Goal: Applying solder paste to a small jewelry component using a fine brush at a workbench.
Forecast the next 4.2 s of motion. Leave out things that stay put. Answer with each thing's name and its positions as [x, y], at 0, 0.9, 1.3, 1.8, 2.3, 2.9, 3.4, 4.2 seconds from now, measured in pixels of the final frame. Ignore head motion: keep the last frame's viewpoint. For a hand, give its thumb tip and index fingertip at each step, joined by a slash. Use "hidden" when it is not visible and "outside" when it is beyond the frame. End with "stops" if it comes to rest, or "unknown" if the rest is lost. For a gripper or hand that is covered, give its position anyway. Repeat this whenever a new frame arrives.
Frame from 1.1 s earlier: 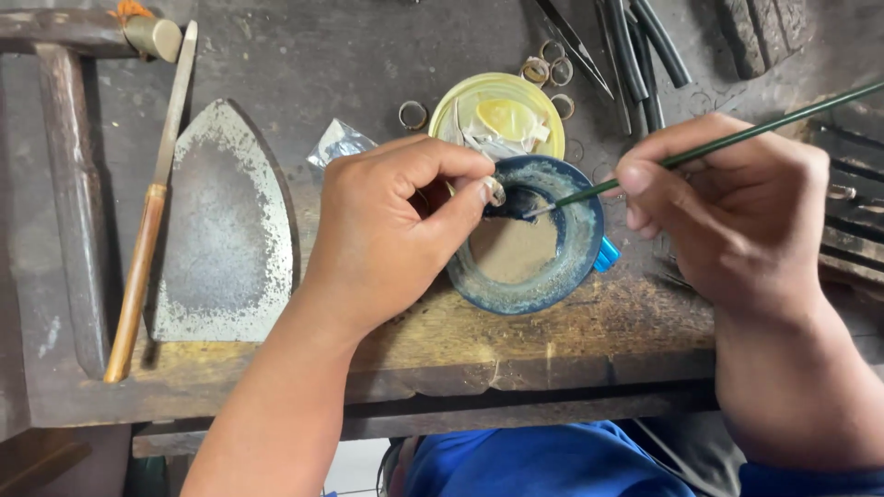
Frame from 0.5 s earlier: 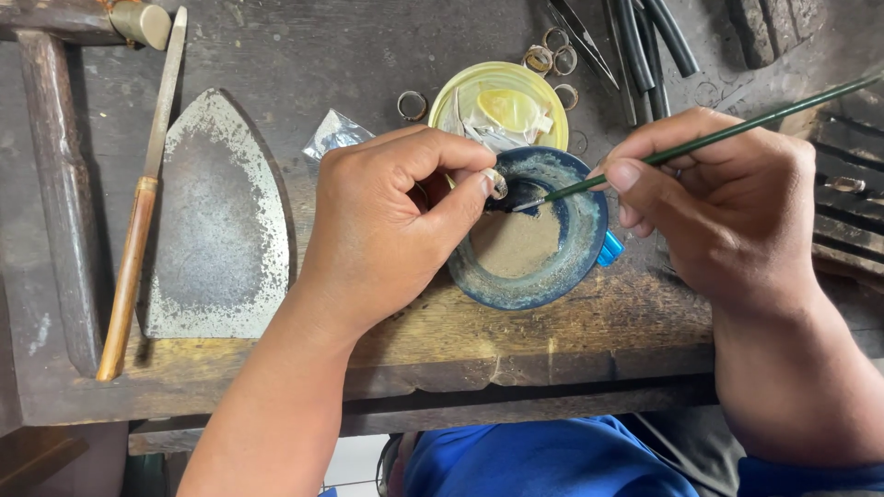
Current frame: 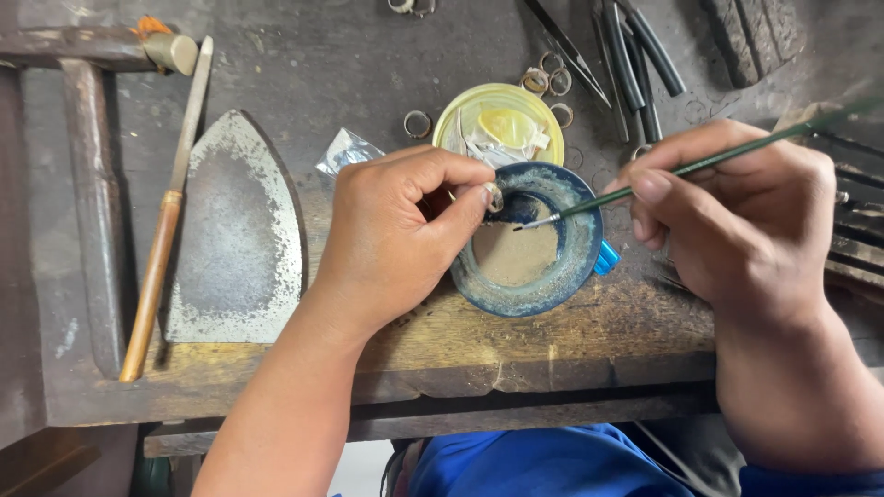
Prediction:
fine green paintbrush: [702, 164] [730, 228] [733, 235] [721, 218] [671, 175] [684, 149] [687, 148] [715, 218]
left hand: [482, 189]/[494, 186] [487, 194]/[501, 192] [487, 195]/[500, 193] [480, 192]/[493, 192] [468, 183]/[483, 181] [471, 184]/[486, 183] [473, 189]/[487, 190] [477, 205]/[479, 224]
right hand: [639, 176]/[632, 178] [650, 227]/[665, 204] [647, 229]/[662, 209] [663, 225]/[661, 214] [604, 213]/[610, 209] [607, 167]/[608, 181] [611, 165]/[611, 181] [641, 218]/[648, 197]

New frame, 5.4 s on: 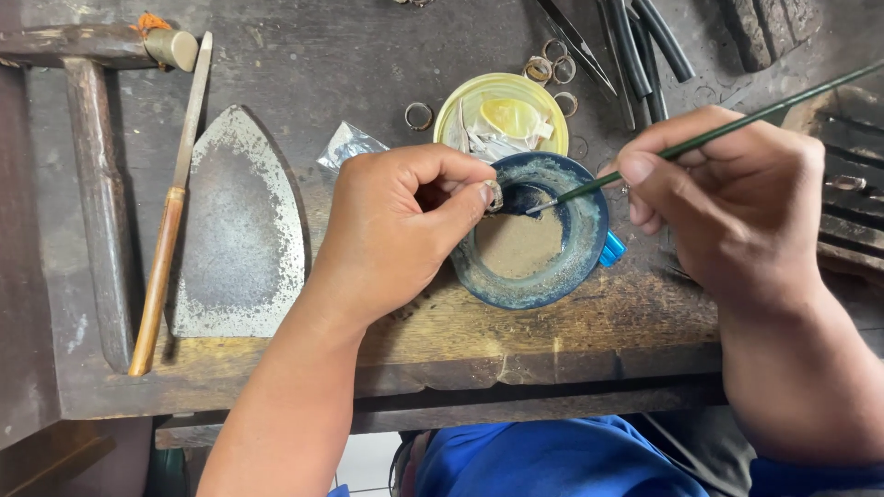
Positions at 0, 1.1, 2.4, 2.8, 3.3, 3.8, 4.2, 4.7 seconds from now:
fine green paintbrush: [707, 137] [729, 189] [704, 136] [682, 143] [709, 143] [730, 204] [725, 203] [732, 220]
left hand: [486, 190]/[496, 192] [501, 206]/[510, 202] [482, 201]/[495, 200] [483, 198]/[490, 206] [480, 200]/[489, 212] [482, 203]/[491, 216] [483, 204]/[489, 218] [483, 209]/[487, 222]
right hand: [625, 158]/[626, 166] [691, 201]/[672, 182] [620, 155]/[622, 163] [602, 166]/[605, 172] [639, 157]/[634, 164] [672, 208]/[668, 197] [662, 209]/[659, 192] [676, 217]/[685, 194]

